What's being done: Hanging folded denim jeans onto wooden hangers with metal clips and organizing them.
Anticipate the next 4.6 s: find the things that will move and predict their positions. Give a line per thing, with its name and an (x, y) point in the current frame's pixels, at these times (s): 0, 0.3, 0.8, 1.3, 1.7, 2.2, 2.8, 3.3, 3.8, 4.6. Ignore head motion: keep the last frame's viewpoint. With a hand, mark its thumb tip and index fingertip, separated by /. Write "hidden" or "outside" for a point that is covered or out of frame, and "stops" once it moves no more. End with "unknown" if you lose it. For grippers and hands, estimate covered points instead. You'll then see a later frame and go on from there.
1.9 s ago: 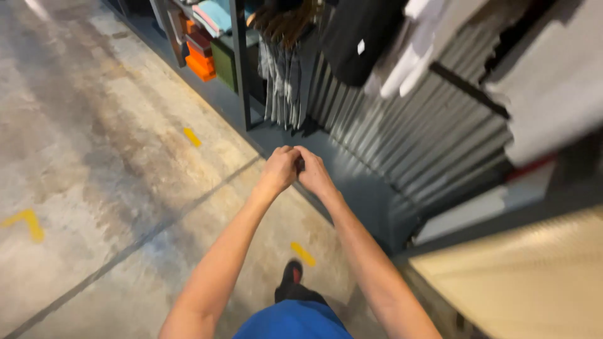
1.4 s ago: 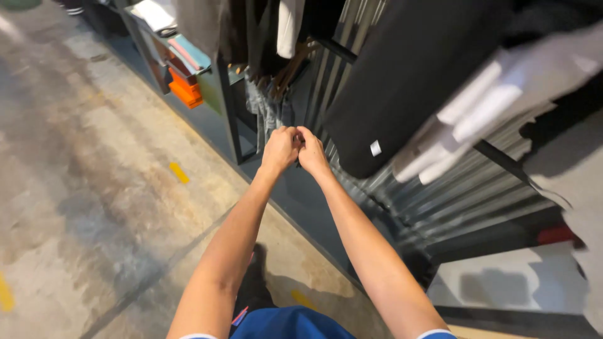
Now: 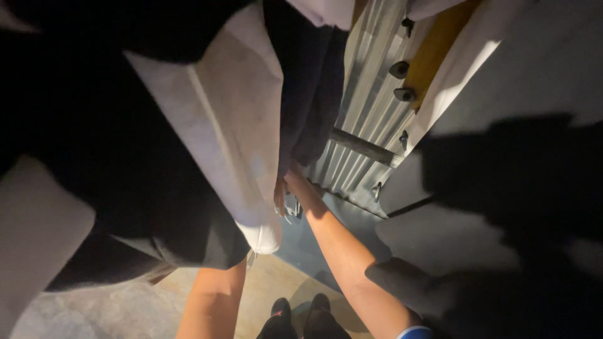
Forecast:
stack of folded light-blue jeans: (293, 209) (319, 226) (338, 245) (289, 260) outside outside outside outside outside outside
wooden clip hanger: hidden hidden (338, 194) (296, 216) (230, 253) outside outside outside outside hidden
wooden clip hanger: hidden hidden (333, 195) (289, 213) (223, 255) outside outside outside outside hidden
wooden clip hanger: hidden hidden (328, 195) (282, 210) (215, 257) outside outside outside outside hidden
left hand: (219, 175)/(218, 163) (311, 187)/(309, 177) (353, 186)/(351, 177) (302, 213)/(295, 203) (236, 266)/(231, 259) outside outside outside outside outside
right hand: (273, 155)/(278, 144) (310, 160)/(312, 152) (325, 166)/(321, 158) (282, 190)/(280, 191) (210, 246)/(208, 240) outside outside outside outside unknown

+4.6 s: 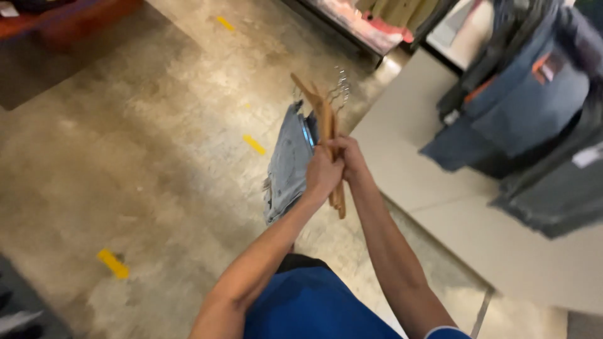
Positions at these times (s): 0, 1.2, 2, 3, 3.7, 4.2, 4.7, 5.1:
stack of folded light-blue jeans: (287, 165) (312, 21) outside outside outside outside outside outside
wooden clip hanger: (331, 141) outside outside outside outside outside outside outside
wooden clip hanger: (326, 139) outside outside outside hidden hidden hidden hidden
wooden clip hanger: (322, 137) outside outside outside hidden hidden hidden hidden
left hand: (339, 157)/(324, 151) outside outside outside outside (562, 11)/(581, 8) outside outside
right hand: (329, 142)/(323, 139) outside outside outside outside outside/(584, 2) outside outside

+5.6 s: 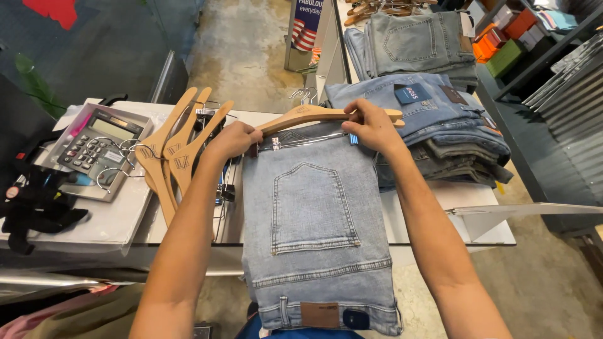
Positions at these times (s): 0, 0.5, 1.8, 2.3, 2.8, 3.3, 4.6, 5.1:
wooden clip hanger: (307, 114) (307, 111) (177, 102) (138, 150) (155, 164) stops
wooden clip hanger: hidden hidden (288, 113) (288, 113) (293, 118) (301, 115) (309, 113) (305, 94)
left hand: (261, 134)/(257, 141) (264, 133)/(259, 138) (183, 114)/(173, 91) (139, 164)/(117, 144) (249, 130)/(245, 129) (278, 137)/(270, 140) (287, 111)/(281, 103) (286, 108)/(281, 102)
right hand: (344, 127)/(347, 114) (347, 120)/(352, 110) (227, 121)/(222, 104) (168, 161)/(161, 148) (323, 120)/(328, 116) (347, 129)/(352, 125) (357, 135)/(359, 119) (324, 120)/(328, 110)

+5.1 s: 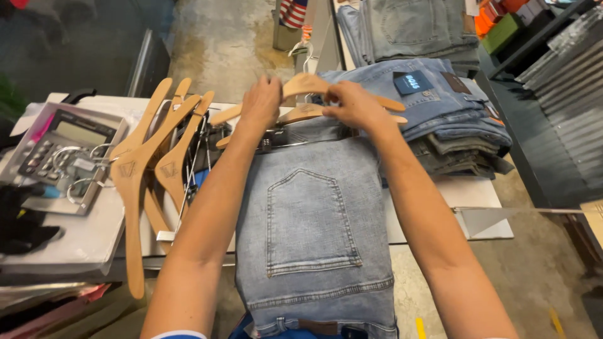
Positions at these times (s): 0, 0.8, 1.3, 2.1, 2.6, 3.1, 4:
wooden clip hanger: (305, 85) (126, 117) (130, 152) (120, 160) stops
wooden clip hanger: (305, 112) (305, 112) (305, 112) (312, 114) (312, 113) (306, 120) (155, 91)
left hand: (282, 98)/(277, 91) (148, 161)/(117, 128) (146, 172)/(138, 162) (275, 139)/(270, 140) (273, 120)/(270, 123) (283, 125)/(281, 118) (170, 129)/(145, 108)
right hand: (325, 112)/(329, 101) (151, 154)/(130, 130) (166, 175)/(153, 158) (352, 131)/(357, 127) (353, 118)/(356, 114) (360, 125)/(362, 114) (184, 122)/(167, 92)

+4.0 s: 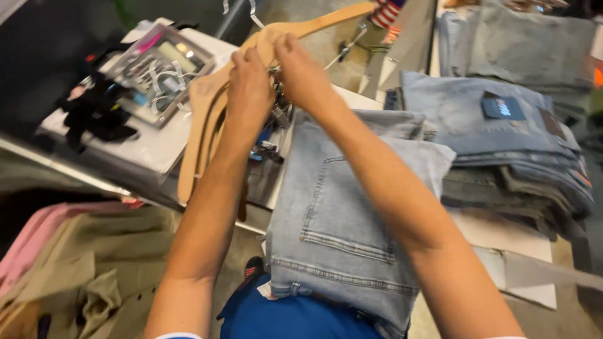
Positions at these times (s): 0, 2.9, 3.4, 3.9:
right hand: (280, 77)/(278, 44) (489, 216)/(498, 212) unknown

